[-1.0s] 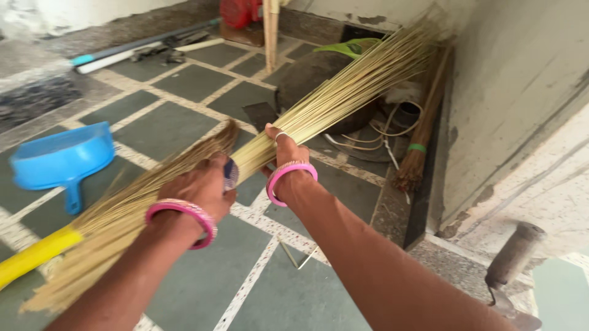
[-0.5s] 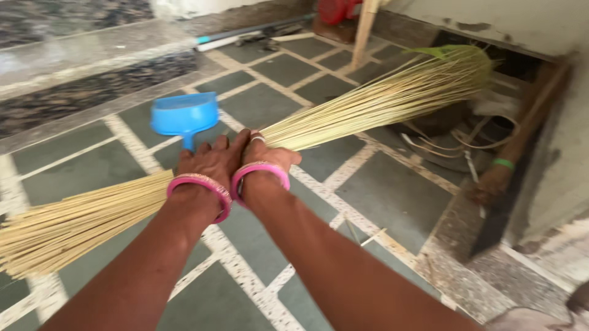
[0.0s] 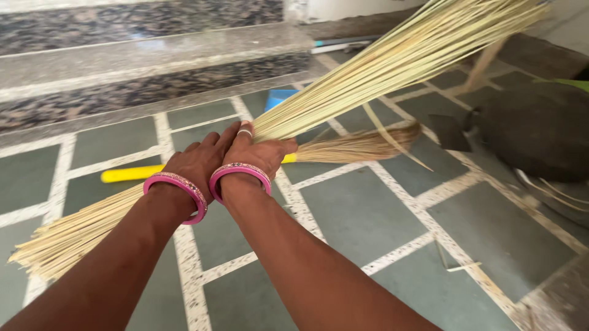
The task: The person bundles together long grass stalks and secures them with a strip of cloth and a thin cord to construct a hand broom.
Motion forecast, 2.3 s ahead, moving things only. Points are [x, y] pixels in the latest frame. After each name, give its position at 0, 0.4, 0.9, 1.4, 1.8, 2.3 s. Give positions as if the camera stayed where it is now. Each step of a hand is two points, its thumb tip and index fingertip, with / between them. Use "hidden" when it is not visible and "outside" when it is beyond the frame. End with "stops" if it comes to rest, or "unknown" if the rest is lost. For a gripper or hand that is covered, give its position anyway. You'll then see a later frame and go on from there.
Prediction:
bundle of long pale grass stalks: [258, 133] [198, 159] [127, 186] outside outside outside
left hand: [230, 184]/[236, 123] [178, 210]/[181, 146] [105, 245]/[104, 172] outside outside unknown
right hand: [244, 126]/[284, 141] [193, 150]/[238, 162] [120, 172]/[176, 179] outside/[52, 224] outside unknown

